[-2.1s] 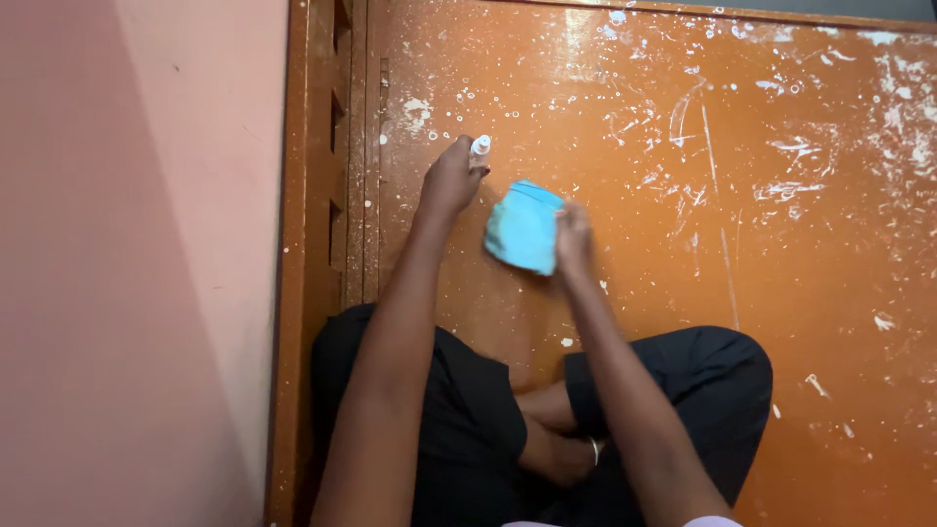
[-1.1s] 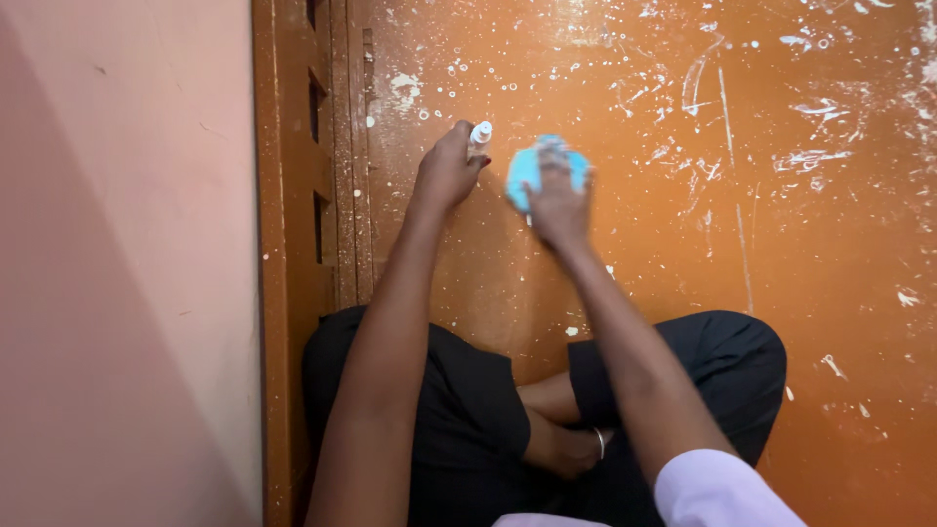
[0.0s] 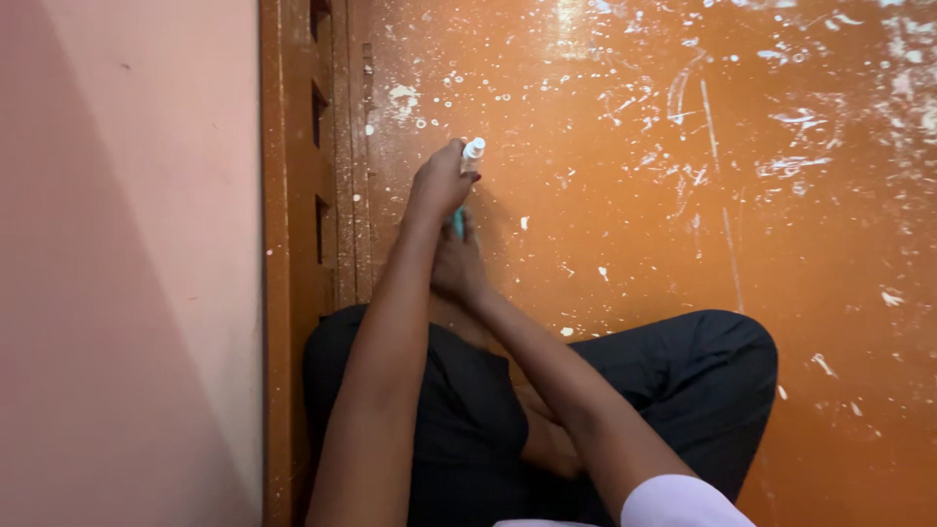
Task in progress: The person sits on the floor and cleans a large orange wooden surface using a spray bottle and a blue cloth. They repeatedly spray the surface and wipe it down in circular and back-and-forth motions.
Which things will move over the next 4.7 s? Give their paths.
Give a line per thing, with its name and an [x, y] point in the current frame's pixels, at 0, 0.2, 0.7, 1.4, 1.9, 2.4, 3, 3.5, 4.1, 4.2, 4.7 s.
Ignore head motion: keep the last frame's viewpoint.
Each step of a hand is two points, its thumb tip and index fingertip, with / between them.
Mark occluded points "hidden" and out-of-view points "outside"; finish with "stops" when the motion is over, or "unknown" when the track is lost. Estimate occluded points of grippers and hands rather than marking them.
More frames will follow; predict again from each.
blue cloth: [455, 224] [486, 186] [517, 235] [537, 177] [531, 213] [552, 177] [428, 90] [523, 195] [609, 128] [604, 109] [582, 130]
small clear spray bottle with white nozzle: [470, 158] [469, 160] [472, 158] [473, 161] [575, 212] [600, 179] [592, 175] [614, 161] [665, 144] [670, 143] [708, 148]
left hand: [477, 176]/[462, 154] [476, 175]/[462, 154] [481, 173]/[465, 155] [485, 179]/[472, 155] [574, 236]/[558, 202] [578, 207]/[577, 174] [465, 108]/[443, 76] [542, 226]/[538, 191] [626, 161]/[630, 126] [620, 139]/[621, 105] [600, 162]/[597, 129]
right hand: [420, 259]/[417, 224] [449, 211]/[458, 178] [491, 247]/[503, 213] [507, 194]/[518, 157] [563, 230]/[562, 220] [581, 183]/[600, 176] [572, 180]/[584, 176] [595, 166]/[608, 163] [644, 142]/[656, 132] [648, 142]/[657, 134] [679, 144]/[699, 131]

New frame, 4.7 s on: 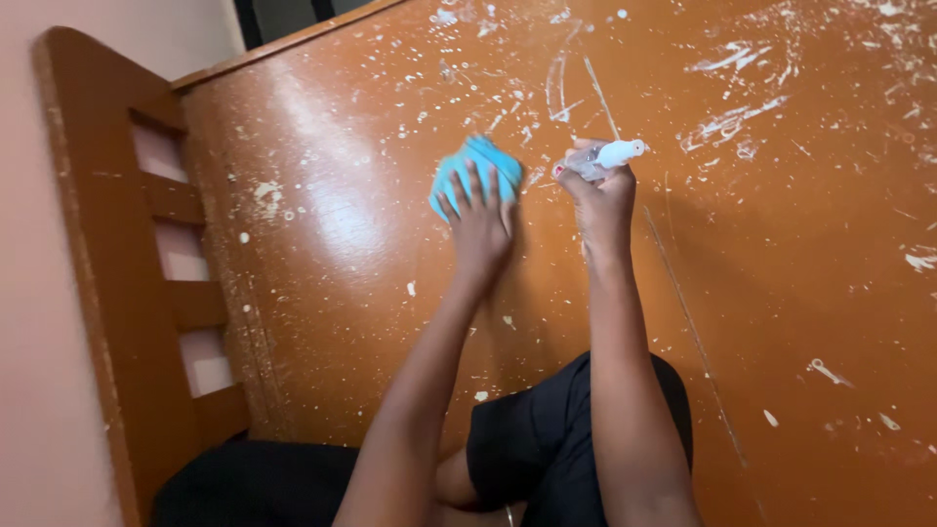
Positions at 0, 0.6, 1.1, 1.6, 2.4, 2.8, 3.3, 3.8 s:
blue cloth: [476, 179] [568, 164] [491, 129] [446, 255] [402, 288] [388, 304] [478, 315] [505, 339]
small clear spray bottle with white nozzle: [597, 161] [614, 159] [610, 160] [587, 164] [616, 357] [660, 468] outside [834, 405]
left hand: [509, 203]/[493, 170] [617, 194]/[609, 148] [528, 138]/[515, 103] [489, 263]/[466, 227] [408, 301]/[410, 278] [387, 317]/[395, 285] [471, 331]/[482, 291] [500, 353]/[510, 320]
right hand: [561, 171]/[581, 146] [578, 158]/[596, 143] [574, 163]/[599, 140] [574, 158]/[584, 151] [624, 376]/[629, 260] [680, 497]/[658, 397] outside/[900, 473] [857, 439]/[838, 373]

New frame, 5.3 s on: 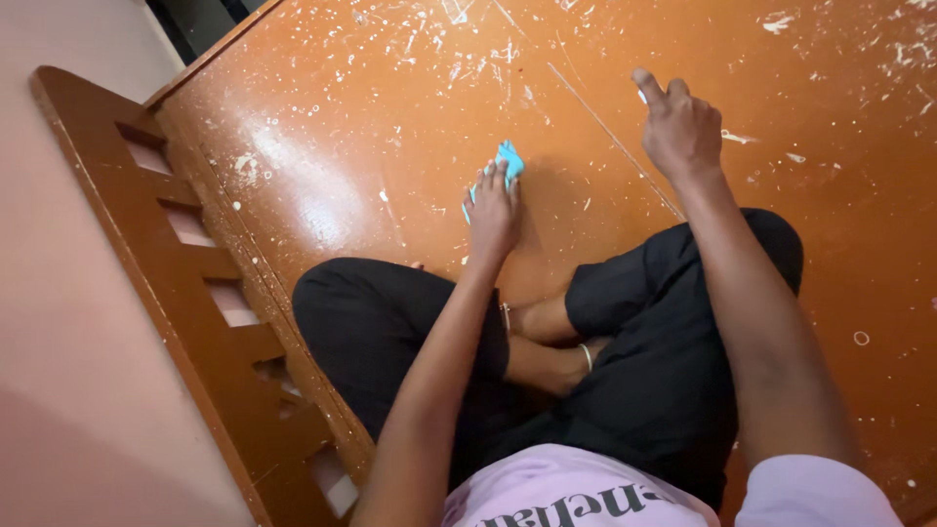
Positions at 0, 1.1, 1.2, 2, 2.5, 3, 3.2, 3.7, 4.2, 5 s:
blue cloth: [496, 177] [510, 200] [510, 201] [518, 201] [601, 193] [566, 66] [555, 48] [570, 197] [556, 122] [518, 130]
small clear spray bottle with white nozzle: [646, 100] [650, 79] [642, 74] [641, 102] [669, 59] [684, 46] [680, 45] [669, 73] [648, 76] [639, 93]
left hand: [516, 183]/[500, 161] [545, 213]/[523, 184] [545, 212]/[523, 183] [555, 210]/[533, 183] [638, 221]/[637, 183] [604, 76]/[593, 40] [590, 59]/[579, 22] [605, 216]/[599, 176] [592, 137]/[583, 100] [551, 142]/[536, 107]
right hand: [659, 106]/[641, 72] [644, 94]/[660, 28] [645, 94]/[646, 35] [646, 115]/[630, 69] [667, 72]/[670, 16] [668, 60]/outside [663, 63]/outside [654, 88]/[665, 30] [631, 96]/[643, 37] [626, 108]/[635, 54]

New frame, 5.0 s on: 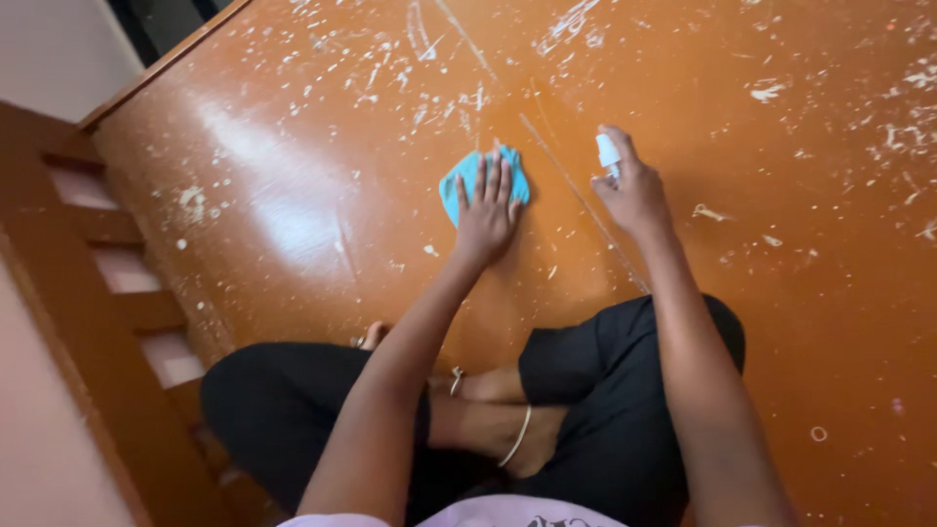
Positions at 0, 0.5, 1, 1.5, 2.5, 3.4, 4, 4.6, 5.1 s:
blue cloth: [485, 184] [481, 216] [471, 148] [501, 181] [441, 209] [442, 50] [572, 196] [384, 228] [451, 248]
small clear spray bottle with white nozzle: [612, 165] [612, 162] [604, 167] [609, 162] [606, 166] [607, 170] [612, 162] [610, 170] [618, 197]
left hand: [519, 200]/[504, 162] [514, 235]/[506, 195] [504, 154]/[491, 117] [531, 197]/[524, 160] [468, 229]/[461, 198] [476, 64]/[457, 28] [597, 224]/[599, 186] [425, 231]/[394, 205] [472, 259]/[456, 232]
right hand: [598, 179]/[610, 125] [595, 182]/[603, 125] [591, 182]/[594, 126] [594, 178]/[600, 123] [590, 183]/[600, 129] [588, 181]/[595, 132] [597, 180]/[606, 129] [598, 186]/[604, 134] [602, 213]/[612, 159]

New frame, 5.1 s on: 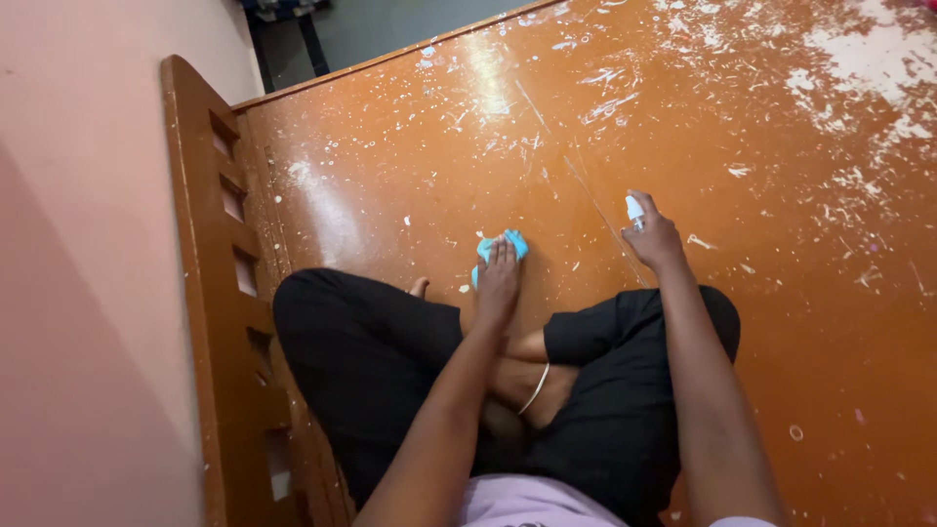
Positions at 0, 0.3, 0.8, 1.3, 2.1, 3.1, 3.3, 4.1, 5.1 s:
blue cloth: [501, 255] [492, 254] [521, 255] [513, 256] [509, 155] [495, 239] [496, 222] [495, 215] [453, 146]
small clear spray bottle with white nozzle: [638, 220] [637, 219] [607, 207] [603, 200] [608, 198] [554, 161] [546, 162] [569, 168] [559, 163]
left hand: [516, 265]/[507, 243] [511, 263]/[499, 242] [540, 259]/[523, 240] [544, 262]/[530, 232] [536, 165]/[522, 137] [525, 245]/[506, 216] [527, 227]/[507, 200] [525, 219]/[506, 194] [480, 133]/[472, 141]
right hand: [625, 231]/[635, 191] [628, 236]/[629, 192] [601, 218]/[603, 169] [588, 209]/[596, 164] [590, 204]/[602, 169] [561, 169]/[547, 140] [551, 174]/[534, 140] [570, 182]/[570, 153] [563, 182]/[559, 155]

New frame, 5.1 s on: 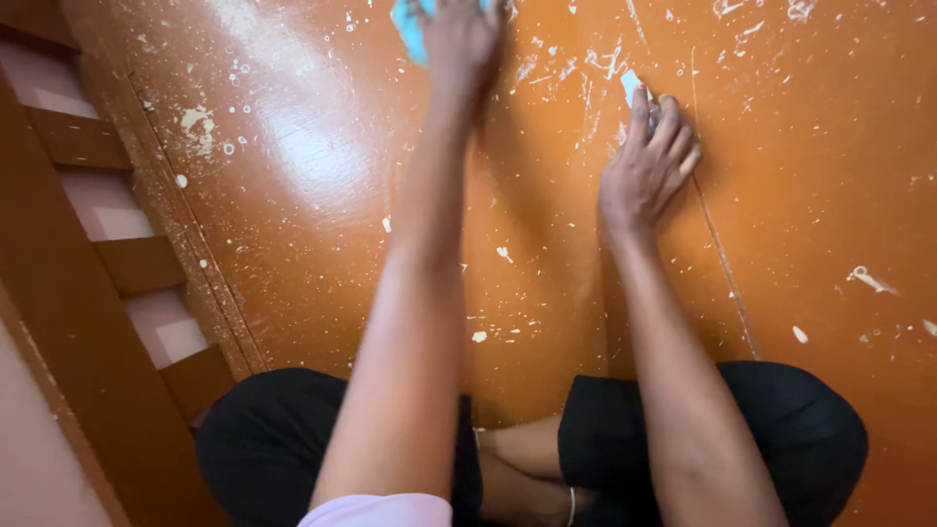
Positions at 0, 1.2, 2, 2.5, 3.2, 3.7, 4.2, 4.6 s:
blue cloth: [442, 18] [523, 233] [490, 110] [505, 218] [523, 24] [670, 81] [524, 190] [648, 127]
small clear spray bottle with white nozzle: [640, 104] [458, 155] [437, 149] [466, 158] [448, 178] [462, 165] [486, 180] [484, 171]
left hand: outside/[479, 3] [477, 180]/[451, 157] [453, 162]/[423, 137] [485, 179]/[454, 147] [464, 189]/[435, 157] [478, 183]/[453, 149] [490, 192]/[483, 161] [495, 193]/[482, 162]
right hand: [637, 138]/[646, 90] [496, 246]/[514, 198] [458, 142]/[471, 90] [476, 248]/[493, 204] [497, 56]/[507, 1] [634, 103]/[668, 51] [493, 220]/[504, 175] [618, 149]/[639, 102]

